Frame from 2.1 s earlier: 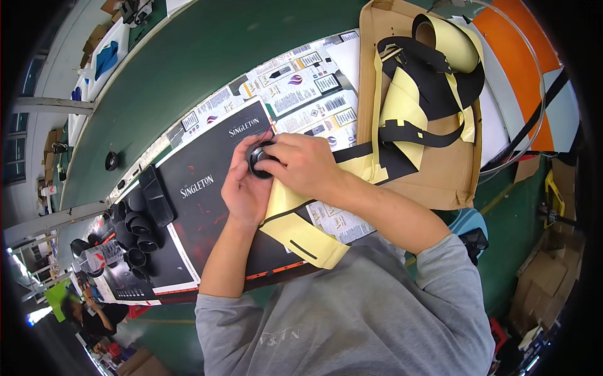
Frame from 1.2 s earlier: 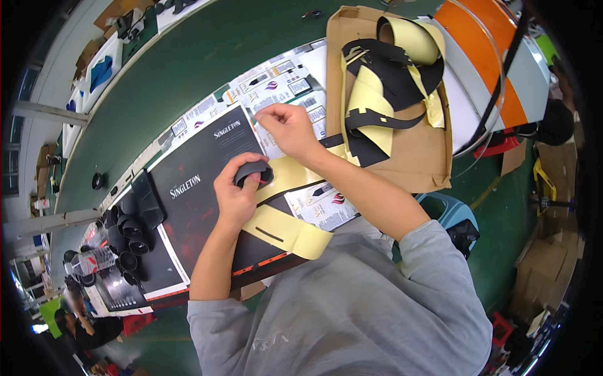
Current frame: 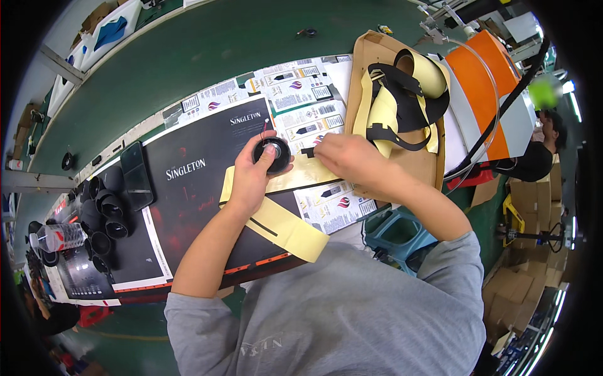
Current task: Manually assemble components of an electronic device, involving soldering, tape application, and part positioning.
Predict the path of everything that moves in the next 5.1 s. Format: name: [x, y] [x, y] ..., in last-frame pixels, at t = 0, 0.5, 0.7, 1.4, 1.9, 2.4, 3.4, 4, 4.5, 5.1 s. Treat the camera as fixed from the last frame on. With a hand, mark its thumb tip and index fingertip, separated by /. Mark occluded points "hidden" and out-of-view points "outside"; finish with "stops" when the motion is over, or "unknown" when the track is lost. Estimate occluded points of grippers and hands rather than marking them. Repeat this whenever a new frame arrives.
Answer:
black plastic cup with wired speaker: [271, 154] [280, 147] [280, 147] [264, 149] [278, 150] [288, 137] [278, 143] [256, 142] [260, 154] [260, 138]
left hand: [272, 146]/[275, 135] [272, 163]/[275, 130] [267, 161]/[270, 127] [254, 152]/[255, 124] [271, 156]/[272, 142] [269, 154]/[269, 145] [264, 143]/[262, 123] [253, 136]/[249, 121] [256, 148]/[259, 134] [261, 134]/[251, 119]
right hand: [322, 159]/[319, 151] [281, 152]/[285, 147] [284, 127]/[286, 121] [272, 124]/[262, 134] [276, 127]/[267, 131] [276, 127]/[269, 130] [271, 138]/[262, 122] [275, 127]/[258, 116] [256, 157]/[252, 133] [269, 123]/[251, 125]

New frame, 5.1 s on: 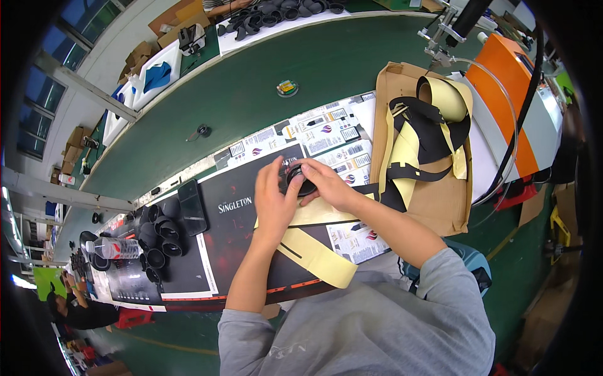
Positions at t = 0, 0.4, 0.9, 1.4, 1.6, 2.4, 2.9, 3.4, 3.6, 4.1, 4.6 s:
black plastic cup with wired speaker: [300, 179] [305, 174] [312, 168] [295, 158] [222, 125] [166, 172] stops
black plastic cup: hidden hidden hidden hidden hidden [160, 254] [160, 254] [167, 251] [175, 254] [261, 175] [289, 178]
small speaker with red wire: [204, 131] [204, 131] [204, 131] [204, 131] [204, 131] [218, 125] [269, 215] [288, 221] [294, 219] [309, 175] [284, 176]
left hand: [297, 177]/[287, 164] [304, 188]/[303, 183] [306, 177]/[306, 169] [283, 159]/[287, 145] [233, 125]/[216, 114] [225, 162]/[209, 132] [276, 206]/[284, 192] [166, 247]/[156, 242] [173, 248]/[164, 242] [247, 172]/[256, 154] [270, 177]/[287, 165]
right hand: [303, 167]/[290, 168] [301, 176]/[297, 164] [306, 170]/[301, 154] [296, 190]/[299, 153] [298, 188]/[302, 158] [299, 182]/[294, 179] [300, 201]/[292, 195] [305, 200]/[302, 186] [308, 201]/[304, 187] [306, 174]/[305, 161] [304, 193]/[302, 180]

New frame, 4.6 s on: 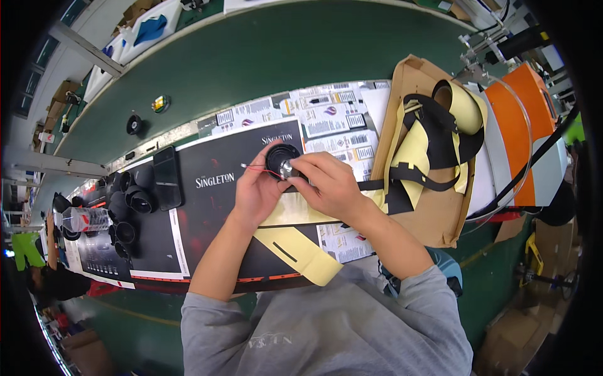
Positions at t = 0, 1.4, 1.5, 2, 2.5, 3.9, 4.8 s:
black plastic cup: [283, 161] [292, 166] [292, 166] [295, 164] [290, 169] [295, 161] [332, 225]
small speaker with red wire: [287, 168] [313, 166] [314, 166] [326, 164] [301, 176] [274, 168] [343, 257]
left hand: [258, 154]/[279, 142] [260, 152]/[286, 146] [261, 152]/[287, 146] [259, 152]/[283, 143] [262, 149]/[278, 142] [283, 157]/[290, 143] [333, 213]/[340, 197]
right hand: [296, 179]/[296, 164] [290, 174]/[301, 171] [290, 173]/[300, 171] [292, 162]/[303, 155] [299, 149]/[288, 163] [297, 155]/[291, 142] [343, 116]/[314, 121]

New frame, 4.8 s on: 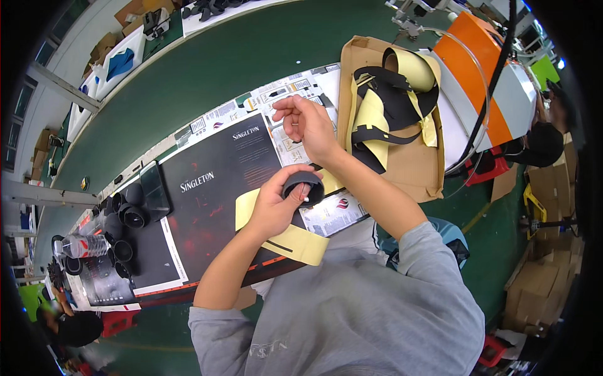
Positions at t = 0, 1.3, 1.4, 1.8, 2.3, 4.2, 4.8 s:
black plastic cup: [303, 189] [272, 167] [273, 167] [254, 155] [231, 138] [106, 164] [106, 164]
small speaker with red wire: [305, 195] [274, 165] [276, 165] [251, 154] [229, 132] [129, 131] [129, 131]
left hand: [307, 185]/[311, 170] [281, 183]/[278, 149] [284, 183]/[280, 149] [247, 156]/[254, 137] [220, 145]/[221, 132] [249, 151]/[249, 132] [219, 145]/[236, 134]
right hand: [297, 98]/[274, 109] [292, 171]/[296, 167] [287, 170]/[295, 168] [279, 137]/[281, 135] [291, 116]/[261, 134] [260, 115]/[258, 125] [319, 45]/[322, 42]

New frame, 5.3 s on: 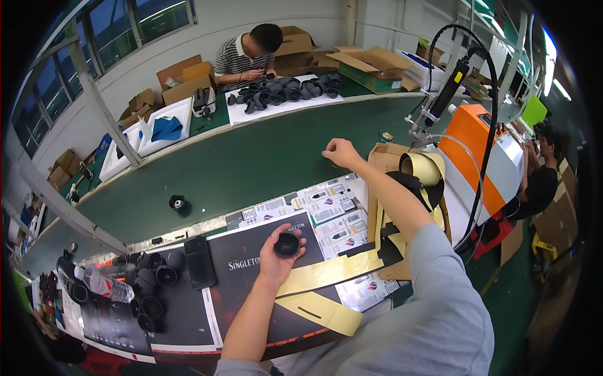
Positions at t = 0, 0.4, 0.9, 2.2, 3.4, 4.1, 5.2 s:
black plastic cup: [286, 245] [290, 247] [281, 245] [278, 246] [298, 247] [302, 245] [303, 238]
small speaker with red wire: [325, 155] [308, 219] [316, 235] [313, 234] [300, 247] [299, 243] [303, 236]
left hand: [274, 232]/[288, 225] [281, 237]/[288, 215] [270, 233]/[286, 225] [263, 235]/[283, 225] [283, 245]/[296, 229] [287, 242]/[294, 223] [304, 245]/[302, 236]
right hand: [326, 154]/[330, 154] [310, 226]/[306, 214] [317, 240]/[316, 230] [315, 239]/[315, 230] [304, 256]/[308, 245] [304, 246]/[304, 231] [312, 230]/[302, 224]

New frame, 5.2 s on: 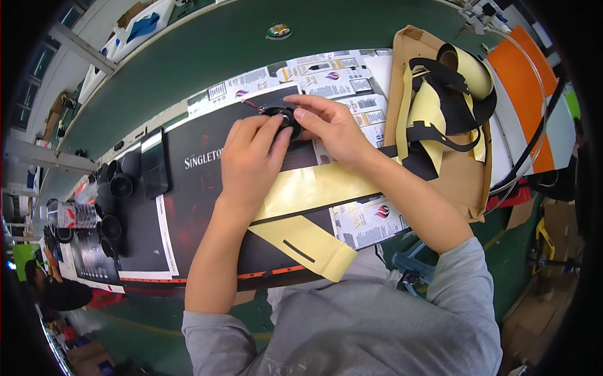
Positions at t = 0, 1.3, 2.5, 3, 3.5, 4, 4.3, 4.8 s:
black plastic cup: [283, 123] [268, 114] [311, 163] [311, 146] [308, 141] [253, 134] [217, 76] [191, 69]
small speaker with red wire: [284, 119] [261, 116] [310, 161] [309, 143] [306, 140] [255, 132] [219, 75] hidden
left hand: [284, 134]/[280, 120] [268, 105]/[260, 92] [322, 159]/[322, 150] [309, 154]/[312, 121] [309, 157]/[307, 117] [263, 129]/[261, 113] [225, 70]/[213, 62] [178, 60]/[168, 66]
right hand: [298, 111]/[286, 103] [313, 87]/[300, 79] [374, 161]/[356, 150] [357, 158]/[362, 154] [313, 142]/[330, 139] [312, 159]/[325, 157] [310, 152]/[318, 155] [307, 149]/[313, 153]

